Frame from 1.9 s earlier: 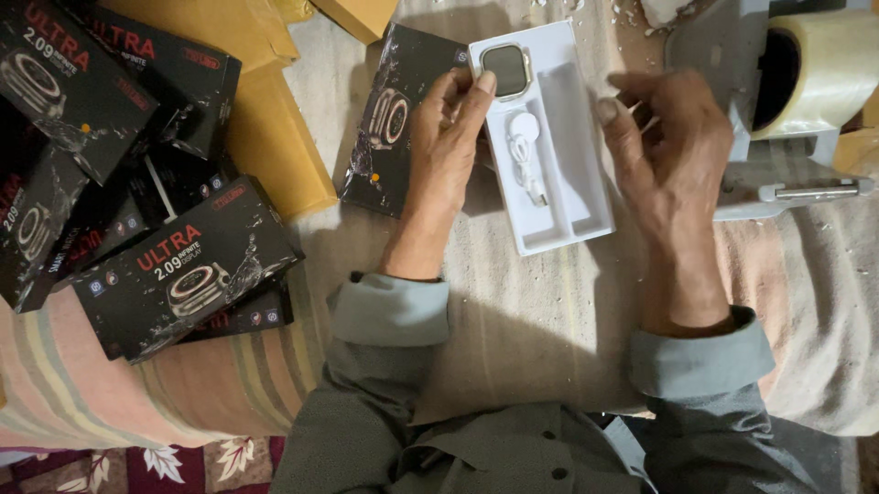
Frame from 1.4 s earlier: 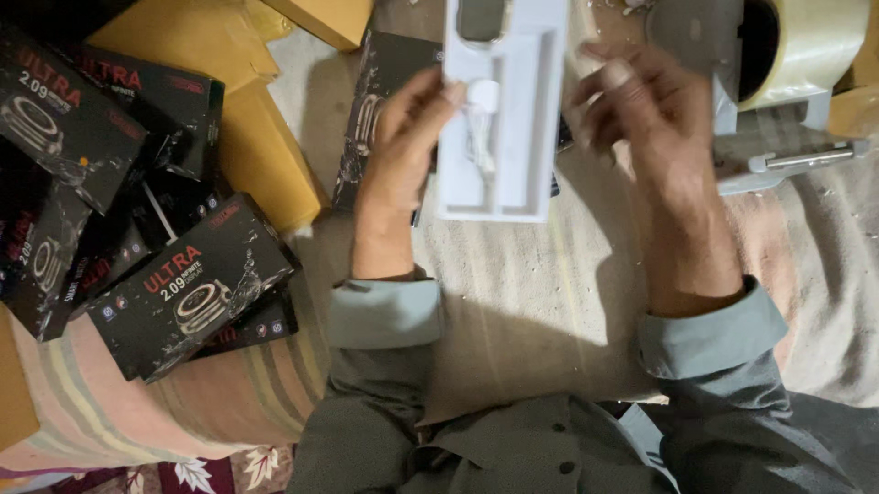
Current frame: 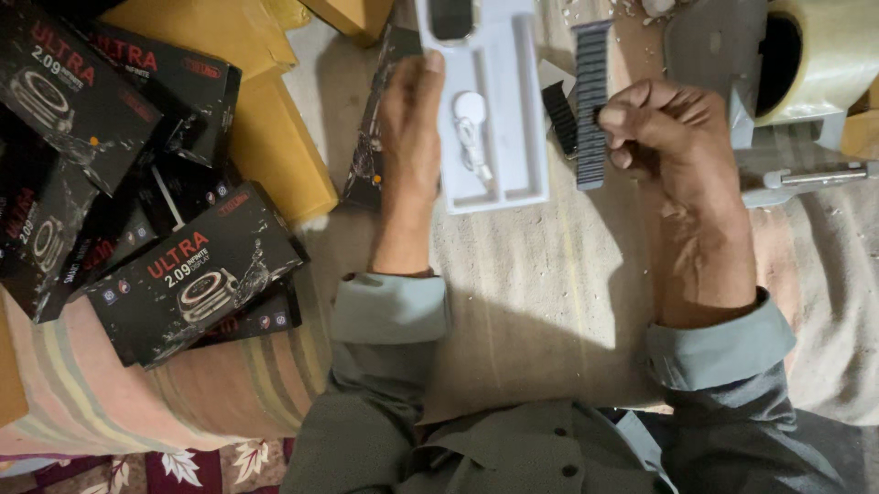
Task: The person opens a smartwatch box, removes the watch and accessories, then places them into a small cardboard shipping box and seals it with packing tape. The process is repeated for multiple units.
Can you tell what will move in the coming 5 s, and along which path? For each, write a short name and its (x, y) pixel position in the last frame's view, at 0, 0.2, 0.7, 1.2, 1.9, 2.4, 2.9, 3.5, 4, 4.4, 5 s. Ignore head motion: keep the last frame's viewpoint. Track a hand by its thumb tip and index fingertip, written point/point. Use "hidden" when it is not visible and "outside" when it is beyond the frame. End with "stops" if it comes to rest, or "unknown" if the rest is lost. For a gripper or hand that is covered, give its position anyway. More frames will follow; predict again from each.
white tray with watch and charger: (486, 93) (530, 103) (535, 106) (420, 79) (443, 83) (520, 103) (546, 115) (486, 95) (447, 82) (433, 86) (560, 105)
long black ribbed watch strap: (591, 106) (566, 115) (563, 124) (459, 79) (472, 82) (547, 120) (567, 156) (518, 124) (479, 99) (464, 103) (579, 147)
short black watch strap with buckle: (560, 118) (560, 118) (560, 118) (560, 118) (589, 98) (607, 87) (568, 116) (513, 87) (469, 62) (455, 64) (588, 107)
white manual with QR codes: (554, 80) (554, 80) (554, 80) (554, 80) (554, 80) (554, 80) (554, 80) (554, 80) (530, 114) (526, 144) (523, 143)
left hand: (432, 63)/(450, 70) (484, 78)/(497, 88) (496, 80)/(504, 86) (365, 54)/(384, 43) (376, 50)/(395, 62) (474, 73)/(487, 85) (511, 85)/(517, 90) (427, 66)/(440, 62) (375, 48)/(394, 67) (364, 55)/(383, 72) (462, 62)/(509, 76)
right hand: (606, 109)/(609, 117) (587, 115)/(599, 121) (580, 122)/(592, 131) (620, 92)/(619, 93) (604, 100)/(604, 105) (629, 86)/(627, 99) (597, 113)/(612, 123) (635, 88)/(636, 99) (538, 125)/(525, 97) (553, 161)/(569, 138) (625, 116)/(600, 116)

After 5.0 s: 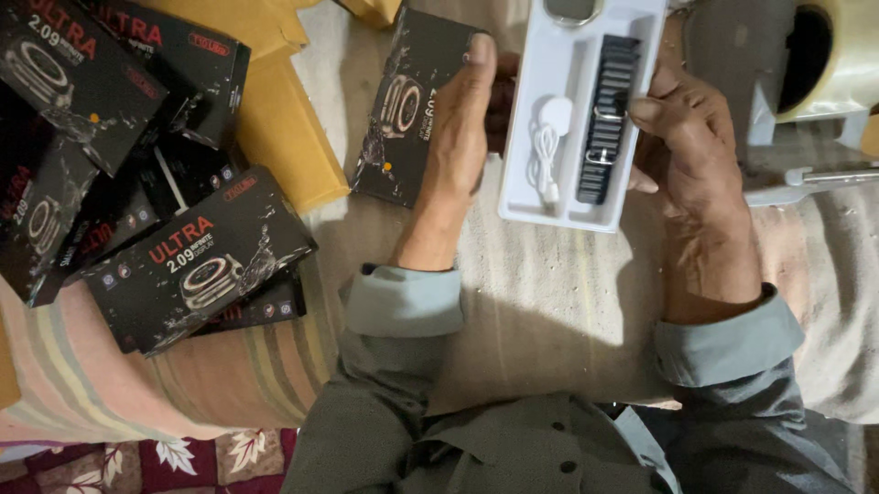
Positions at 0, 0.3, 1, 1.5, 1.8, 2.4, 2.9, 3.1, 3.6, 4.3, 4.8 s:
white tray with watch and charger: (581, 96) (681, 47) (729, 40) (779, 31) (746, 22) outside (772, 23) (773, 22) (761, 29) (785, 13) (767, 15)
long black ribbed watch strap: (603, 140) (658, 80) (684, 56) (728, 36) (689, 30) (711, 45) (709, 72) (708, 74) (699, 82) (733, 50) (714, 51)
short black watch strap with buckle: (611, 99) (696, 57) (725, 45) (779, 28) (733, 21) (745, 36) (742, 64) (740, 66) (732, 75) (775, 46) (755, 45)
white manual with QR codes: (539, 135) (537, 135) (546, 142) (541, 162) (459, 6) outside outside outside (706, 1) outside outside
black ULTRA smartwatch box lid: (416, 110) (416, 110) (416, 110) (416, 110) (416, 110) (416, 110) (416, 110) (416, 110) (416, 110) (475, 93) (456, 82)
left hand: (480, 50)/(527, 66) (548, 128)/(531, 90) (551, 161)/(520, 115) (516, 166)/(520, 148) (403, 43)/(422, 27) outside outside outside (465, 37)/outside (510, 144)/(518, 19) (495, 124)/(481, 16)
right hand: (649, 108)/(622, 108) (699, 78)/(681, 60) (731, 59)/(721, 44) (771, 53)/(751, 60) (726, 46)/(726, 34) (740, 65)/(734, 35) (742, 95)/(735, 70) (739, 98)/(729, 80) (742, 96)/(750, 66) (764, 74)/(755, 70) (744, 78)/(733, 78)

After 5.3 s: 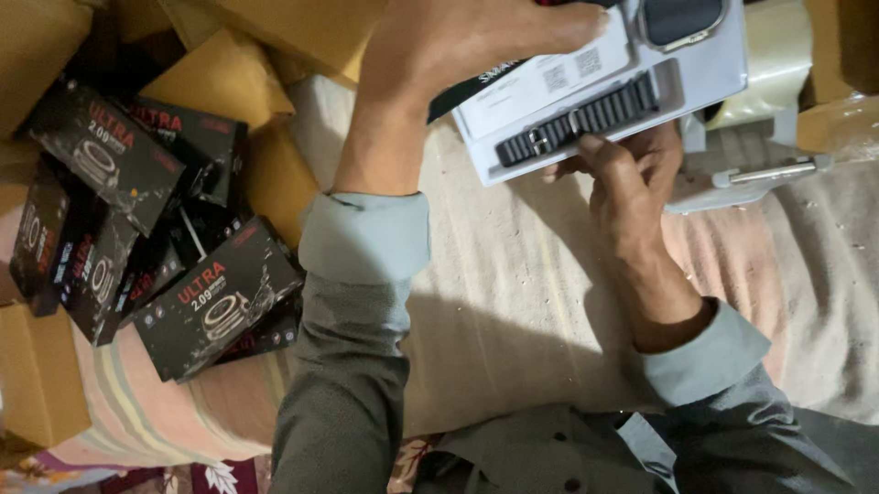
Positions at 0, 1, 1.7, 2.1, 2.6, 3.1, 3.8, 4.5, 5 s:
black ULTRA smartwatch box lid: (481, 69) (621, 73) (638, 119) (601, 138) (648, 103) (693, 85) (677, 95) (716, 87) (667, 128)
small yellow cardboard shipping box: (295, 25) (295, 25) (295, 25) (308, 26) (421, 189) (428, 207) (420, 210) (426, 155) (419, 161)
left hand: (588, 28)/(576, 12) (638, 164)/(807, 29) (535, 58)/(505, 100) (338, 32)/(299, 66) (365, 141)/(369, 144) (521, 194)/(509, 168) (494, 115)/(485, 98) (459, 35)/(428, 72) (440, 49)/(419, 90)
right hand: (593, 138)/(584, 105) (608, 214)/(623, 98) (631, 160)/(645, 108) (642, 153)/(644, 128) (700, 137)/(715, 89) (733, 115)/(749, 83) (708, 117)/(731, 85) (719, 146)/(761, 96) (659, 165)/(727, 103)

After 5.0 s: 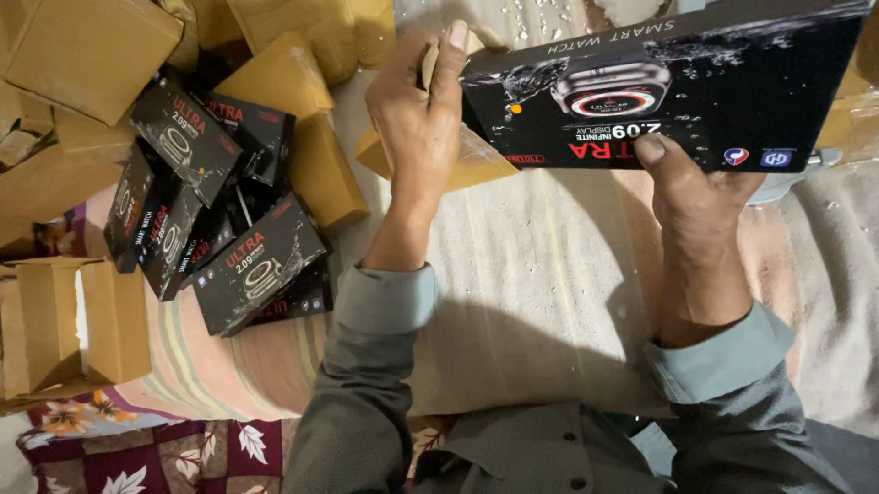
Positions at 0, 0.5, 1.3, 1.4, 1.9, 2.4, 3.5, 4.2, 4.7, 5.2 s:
black ULTRA smartwatch box lid: (652, 103) (591, 104) (552, 82) (574, 96) hidden hidden hidden hidden hidden hidden
small yellow cardboard shipping box: (439, 130) (477, 134) (554, 91) (555, 92) (539, 108) (539, 108) (536, 184) (536, 184) (536, 184) (517, 190)
piece of clear packing tape: hidden hidden hidden hidden hidden hidden (778, 142) (756, 180) (725, 213) (717, 248)
left hand: (456, 37)/(443, 75) (498, 21)/(502, 68) (574, 114)/(544, 41) (612, 160)/(554, 36) (628, 164)/(563, 16) (623, 151)/(581, 47) (707, 195)/(646, 121) (707, 194)/(644, 115) (697, 197)/(632, 124) (627, 187)/(615, 137)
right hand: (649, 137)/(708, 81) (567, 168)/(731, 73) (621, 114)/(634, 58) (620, 131)/(615, 77) (628, 127)/(619, 74) (592, 116)/(590, 78) (822, 138)/(808, 151) (790, 182)/(777, 206) (748, 191)/(737, 206) (750, 241)/(739, 261)

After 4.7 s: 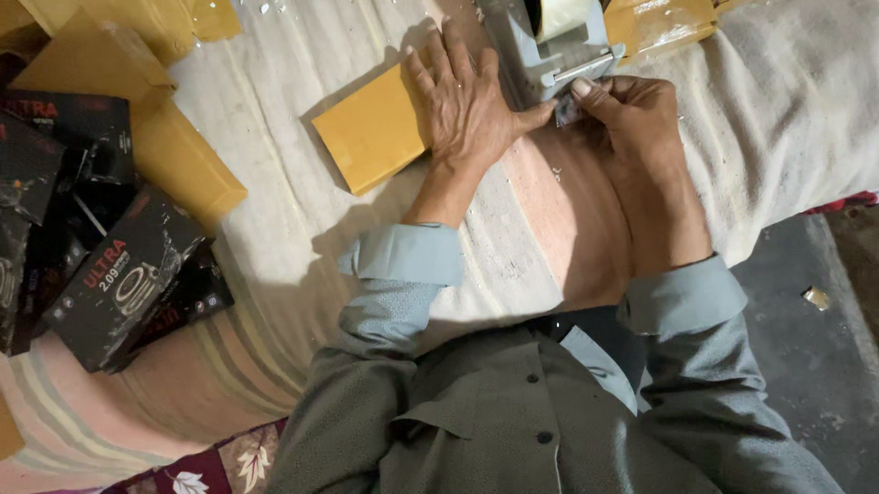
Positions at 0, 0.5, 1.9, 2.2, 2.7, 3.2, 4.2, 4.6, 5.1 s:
small yellow cardboard shipping box: (398, 121) (385, 129) (346, 158) (265, 155) (213, 50) outside (292, 84) (302, 67) (335, 76)
piece of clear packing tape: (569, 110) (571, 144) (434, 128) (347, 52) (339, 2) (360, 41) (290, 103) (286, 90) hidden
left hand: (550, 108)/(480, 54) (493, 116)/(470, 69) (417, 149)/(394, 60) (408, 103)/(229, 56) (335, 21)/(305, 12) (316, 39)/(276, 19) (250, 68)/(226, 40) (314, 67)/(254, 37) (366, 72)/(309, 63)
right hand: (580, 84)/(575, 101) (592, 129)/(591, 150) (447, 155)/(463, 143) (398, 71)/outside (381, 11)/outside outside (390, 31)/(417, 81) (394, 3)/(409, 11) (389, 20)/(415, 10)

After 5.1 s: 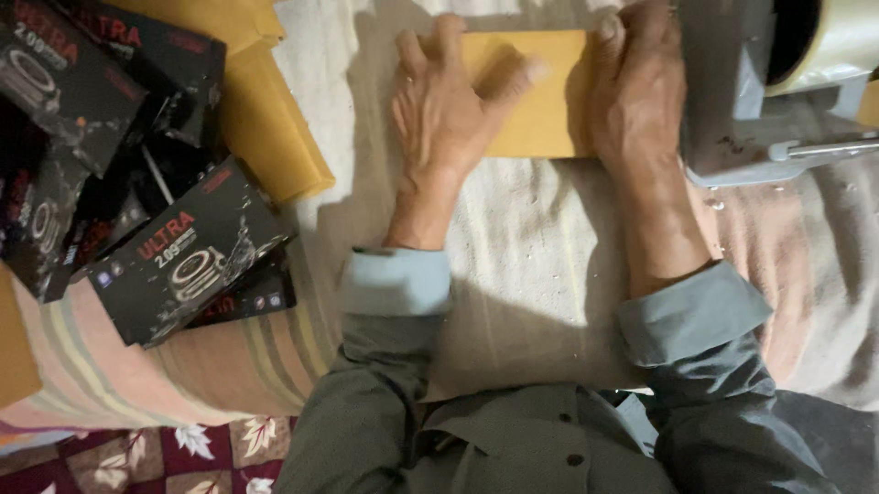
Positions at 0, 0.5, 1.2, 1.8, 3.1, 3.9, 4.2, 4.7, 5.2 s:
small yellow cardboard shipping box: (538, 93) (529, 99) (520, 107) (524, 104) (536, 101) (529, 88) (539, 92) (537, 98) (542, 101)
left hand: (535, 67)/(459, 23) (533, 69)/(452, 17) (497, 177)/(469, 37) (539, 126)/(492, 27) (504, 68)/(441, 41) (483, 65)/(446, 25) (528, 85)/(473, 13) (514, 70)/(531, 39) (518, 35)/outside
right hand: (602, 14)/(629, 6) (557, 57)/(608, 28) (523, 181)/(534, 52) (536, 82)/(566, 25) (570, 68)/(616, 24) (586, 108)/(596, 27) (555, 64)/(591, 16) (552, 89)/(547, 45) (565, 59)/(601, 16)

